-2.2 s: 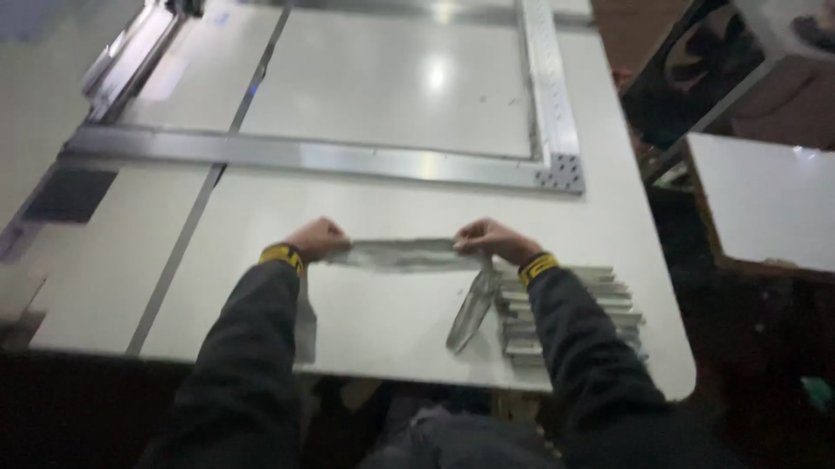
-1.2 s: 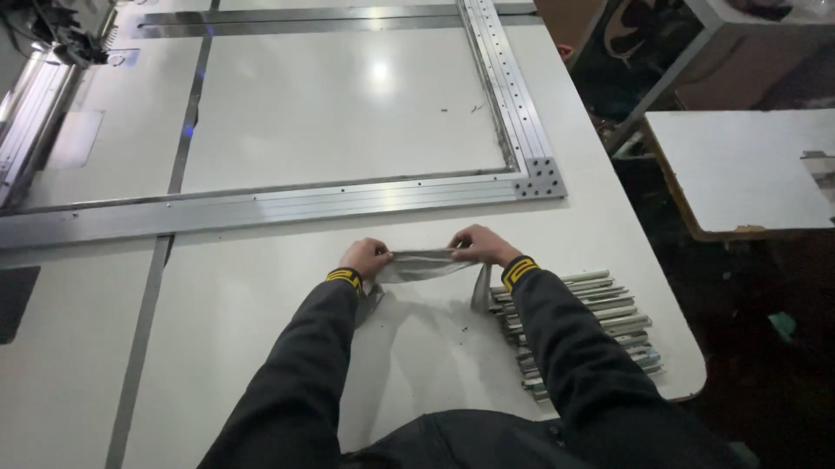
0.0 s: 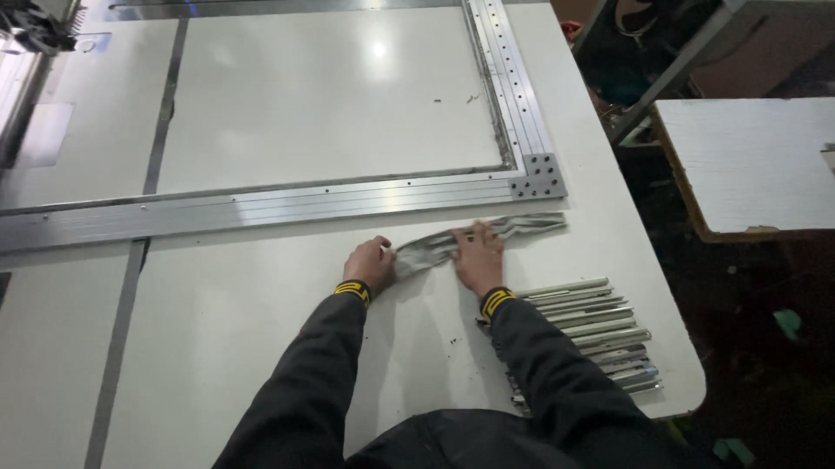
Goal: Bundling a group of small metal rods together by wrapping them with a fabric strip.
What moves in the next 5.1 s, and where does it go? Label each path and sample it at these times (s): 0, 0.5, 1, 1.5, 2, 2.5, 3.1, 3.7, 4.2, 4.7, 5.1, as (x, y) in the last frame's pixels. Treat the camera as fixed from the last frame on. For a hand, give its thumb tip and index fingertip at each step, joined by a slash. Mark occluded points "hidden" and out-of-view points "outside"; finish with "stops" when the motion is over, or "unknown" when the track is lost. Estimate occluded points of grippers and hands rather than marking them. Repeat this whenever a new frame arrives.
grey fabric strip: (411, 258) (390, 270) (376, 299) (387, 313) (417, 307) (424, 329) (457, 344) (467, 319) (462, 316) (426, 299) (412, 297)
left hand: (392, 253)/(388, 246) (375, 280)/(370, 261) (345, 312)/(347, 308) (367, 331)/(365, 326) (400, 347)/(402, 341) (414, 366)/(403, 348) (434, 416)/(427, 424) (463, 286)/(457, 279) (475, 268)/(468, 250) (423, 209)/(423, 205) (407, 174)/(402, 172)
right hand: (452, 252)/(455, 231) (414, 287)/(409, 262) (391, 325)/(395, 303) (385, 345)/(399, 329) (411, 371)/(427, 344) (402, 447)/(415, 414) (434, 389)/(451, 367) (484, 312)/(476, 296) (491, 226)/(494, 221) (445, 195)/(437, 181) (428, 195)/(422, 168)

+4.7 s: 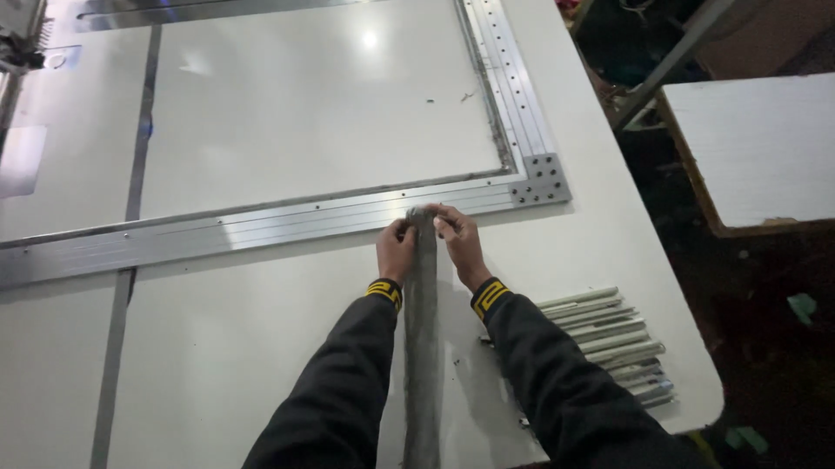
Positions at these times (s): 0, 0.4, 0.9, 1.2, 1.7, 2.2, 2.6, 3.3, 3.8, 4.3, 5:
grey fabric strip: (420, 326) (408, 319) (402, 326) (403, 321) (404, 326) (408, 340) (416, 344) (416, 336) (415, 325) stops
bunch of metal rods: (564, 305) (564, 305) (564, 305) (564, 305) (564, 305) (564, 305) (564, 305) (564, 305) (564, 305) (536, 310) (527, 303)
left hand: (414, 228)/(414, 224) (396, 190)/(391, 187) (389, 252)/(398, 229) (387, 267)/(401, 242) (391, 324)/(393, 295) (401, 412)/(397, 372) (409, 429)/(409, 390) (445, 398)/(435, 364) (460, 370)/(457, 340) (488, 339)/(481, 317) (494, 332)/(485, 311)
right hand: (435, 220)/(425, 205) (417, 219)/(409, 189) (394, 296)/(388, 272) (388, 326)/(391, 301) (402, 373)/(404, 343) (419, 440)/(415, 405) outside/(425, 463) (439, 456)/(444, 429) (492, 394)/(489, 387) (574, 326)/(568, 311) (595, 312)/(595, 293)

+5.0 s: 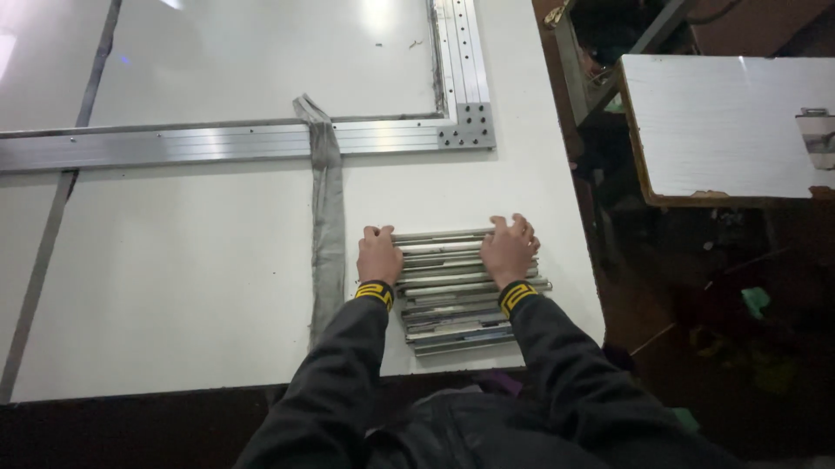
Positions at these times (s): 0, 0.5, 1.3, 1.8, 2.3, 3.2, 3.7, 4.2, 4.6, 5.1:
bunch of metal rods: (444, 238) (442, 238) (439, 236) (386, 224) (335, 223) stops
bunch of metal rods: (449, 255) (449, 255) (449, 255) (449, 255) (449, 255) (449, 255) (449, 255) (442, 240) (455, 240) (454, 241)
left hand: (394, 250)/(390, 232) (387, 248)/(386, 233) (374, 241)/(380, 228) (312, 234)/(320, 222) (257, 234)/(264, 220) (304, 243)/(291, 215) (321, 252)/(314, 220) (390, 262)/(387, 239) (397, 254)/(394, 240) (389, 252)/(391, 240)
right hand: (488, 239)/(493, 222) (502, 239)/(495, 224) (503, 236)/(493, 219) (444, 222)/(435, 206) (388, 219)/(374, 205) (331, 239)/(332, 210) (374, 240)/(365, 219) (482, 242)/(473, 233) (514, 242)/(518, 230) (509, 237)/(518, 226)

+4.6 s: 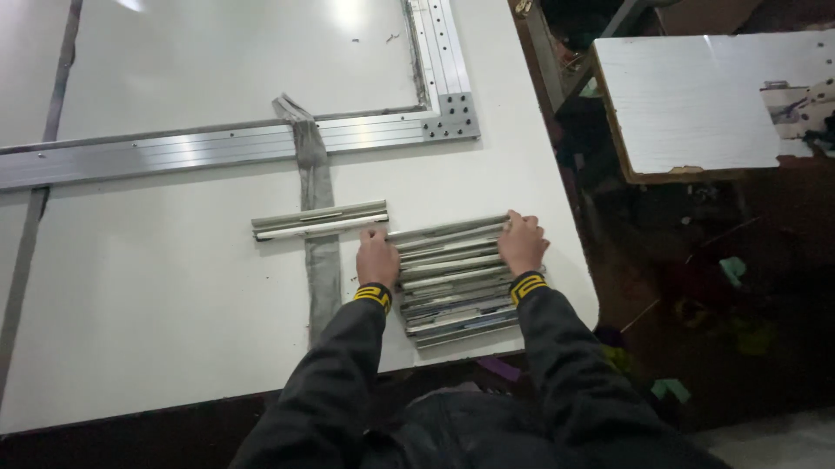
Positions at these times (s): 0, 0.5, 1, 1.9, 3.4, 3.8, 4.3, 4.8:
bunch of metal rods: (447, 231) (446, 231) (414, 232) (321, 238) stops
left hand: (390, 249)/(386, 235) (382, 247)/(383, 236) (348, 249)/(350, 241) (253, 258)/(257, 235) (278, 273)/(255, 229) (284, 266)/(266, 222) (310, 246)/(293, 216) (380, 262)/(379, 238)
right hand: (506, 228)/(508, 217) (500, 223)/(508, 213) (479, 218)/(479, 210) (387, 236)/(384, 235) (345, 254)/(362, 211) (337, 248)/(346, 209) (342, 242)/(341, 208) (438, 240)/(432, 230)

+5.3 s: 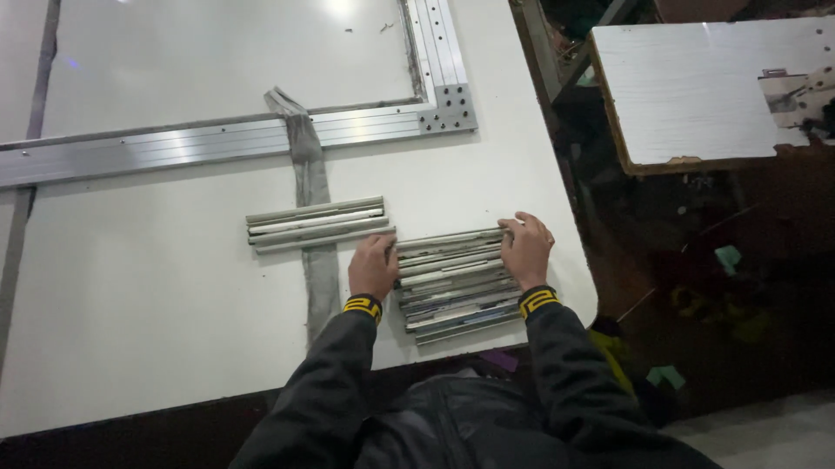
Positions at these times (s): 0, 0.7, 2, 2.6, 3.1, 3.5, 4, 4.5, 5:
bunch of metal rods: (450, 240) (452, 234) (320, 233) (304, 231) (308, 231) (324, 228) stops
bunch of metal rods: (454, 255) (454, 255) (454, 255) (454, 255) (454, 255) (454, 255) (443, 243) (455, 240) (449, 239)
left hand: (394, 250)/(396, 239) (389, 248)/(392, 231) (270, 248)/(274, 236) (260, 249)/(259, 236) (257, 254)/(257, 237) (284, 244)/(283, 223) (393, 245)/(397, 232) (398, 250)/(387, 241) (385, 257)/(387, 243)
right hand: (510, 235)/(500, 224) (496, 224)/(488, 221) (362, 233)/(359, 223) (346, 231)/(341, 221) (348, 236)/(344, 222) (383, 235)/(376, 219) (477, 236)/(471, 227) (507, 237)/(505, 222) (506, 240)/(500, 227)

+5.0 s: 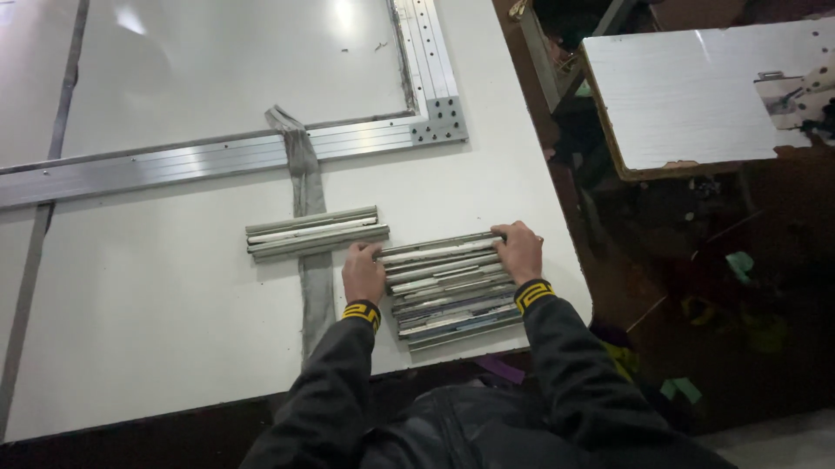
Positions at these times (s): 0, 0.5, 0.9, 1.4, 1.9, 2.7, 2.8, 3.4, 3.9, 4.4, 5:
bunch of metal rods: (441, 245) (413, 242) (356, 238) (314, 225) (318, 222) (313, 220) stops
left hand: (377, 263)/(379, 249) (346, 263)/(350, 249) (285, 258)/(287, 243) (238, 236)/(245, 224) (243, 232)/(248, 220) (291, 233)/(292, 219) (312, 237)/(312, 222) (380, 259)/(380, 250) (394, 269)/(391, 263) (385, 270)/(393, 256) (384, 264)/(386, 255)
right hand: (496, 244)/(490, 232) (470, 237)/(467, 224) (412, 232)/(409, 218) (366, 214)/(359, 200) (361, 210)/(354, 196) (386, 219)/(386, 201) (402, 224)/(402, 208) (480, 242)/(482, 233) (510, 252)/(496, 246) (507, 248)/(494, 237) (505, 246)/(496, 236)

